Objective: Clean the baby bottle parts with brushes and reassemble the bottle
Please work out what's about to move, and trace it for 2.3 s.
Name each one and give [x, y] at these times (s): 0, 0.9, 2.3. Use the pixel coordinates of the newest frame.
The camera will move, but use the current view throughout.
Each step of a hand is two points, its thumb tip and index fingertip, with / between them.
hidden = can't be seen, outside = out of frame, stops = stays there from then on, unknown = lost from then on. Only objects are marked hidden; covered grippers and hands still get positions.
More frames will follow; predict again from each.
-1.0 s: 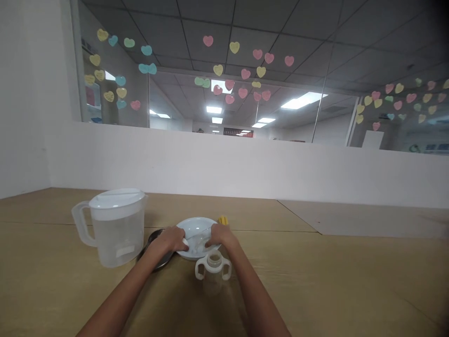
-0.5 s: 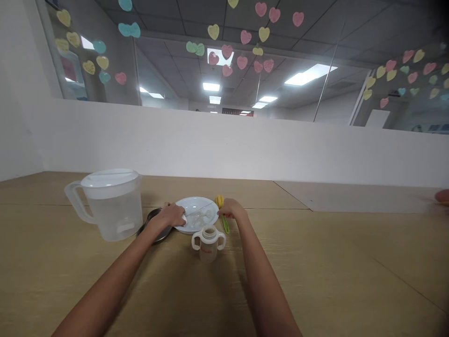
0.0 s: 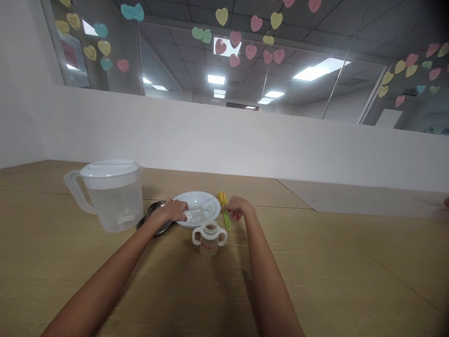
yellow sponge brush with green handle: [224, 209] [225, 208] [220, 197]
left hand: [184, 218]/[188, 211] [185, 203]/[184, 195] unknown
right hand: [222, 210]/[228, 214] [223, 219]/[229, 219] [211, 239]/[208, 223]

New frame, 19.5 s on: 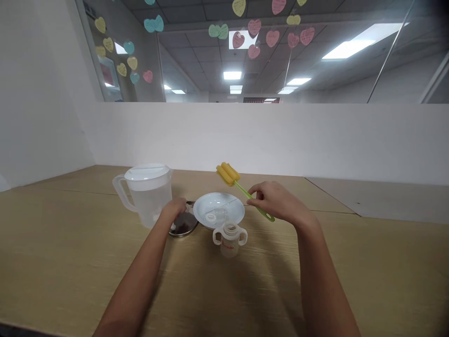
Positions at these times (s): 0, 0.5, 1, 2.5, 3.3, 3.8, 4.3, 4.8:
clear bottle cap: [221, 214] [221, 214] [220, 209] [212, 186] [210, 182] [185, 208] [187, 212] [186, 213]
right hand: [249, 201]/[253, 206] [248, 202]/[252, 206] [253, 200]/[250, 200] [253, 191]/[244, 190] [251, 191]/[242, 192] [255, 189]/[246, 190] stops

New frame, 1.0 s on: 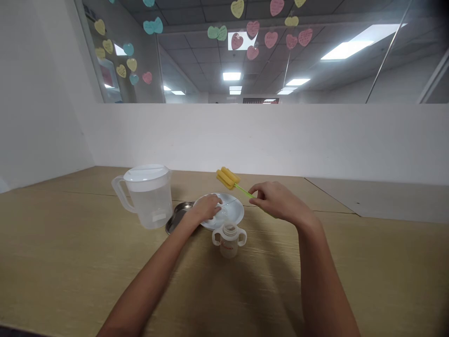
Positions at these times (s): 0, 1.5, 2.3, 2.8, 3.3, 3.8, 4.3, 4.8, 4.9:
clear bottle cap: [219, 210] [210, 187] [209, 182] [184, 209] [186, 213] stops
clear silicone nipple: hidden hidden hidden hidden hidden [225, 217] [207, 180] [212, 183] [212, 184]
left hand: [218, 208]/[220, 204] [218, 182]/[213, 186] [209, 181]/[208, 178] [184, 206]/[188, 199] [184, 203]/[190, 194] [225, 222]/[230, 219] [206, 178]/[205, 180] [215, 184]/[216, 182] [216, 184]/[215, 182]
right hand: [253, 201]/[249, 200] [253, 191]/[244, 191] [250, 192]/[242, 192] [254, 190]/[245, 191] [254, 190]/[246, 192] [256, 189]/[248, 191] [259, 190]/[251, 193] [255, 189]/[248, 193] [255, 189]/[248, 194]

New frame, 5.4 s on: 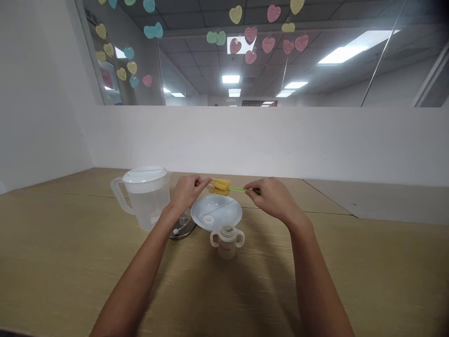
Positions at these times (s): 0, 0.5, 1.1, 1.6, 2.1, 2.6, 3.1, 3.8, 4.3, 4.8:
yellow sponge brush with green handle: [234, 189] [234, 187] [234, 188] [232, 189] [230, 188] [229, 189] [234, 185] [243, 179] [235, 189] [235, 186]
clear silicone nipple: [210, 186] [210, 184] [211, 184] [209, 184] [181, 204] [179, 220] stops
white screw ring: [208, 220] [208, 220] [208, 220] [208, 220] [208, 220] [208, 220] [208, 218] [208, 177] [205, 184] [209, 181]
left hand: [211, 180]/[203, 190] [212, 181]/[205, 190] [214, 187]/[213, 183] [211, 186]/[209, 182] [184, 207]/[181, 204] [179, 225]/[181, 219] [211, 215]/[209, 212] [210, 181]/[207, 173] [208, 170]/[214, 182] [213, 189]/[211, 163]
right hand: [250, 190]/[245, 194] [251, 189]/[246, 194] [250, 190]/[244, 194] [249, 190]/[244, 196] [249, 191]/[241, 192] [249, 191]/[240, 192] [253, 189]/[245, 190] [260, 185]/[253, 189] [256, 193]/[247, 192] [256, 188]/[251, 194]

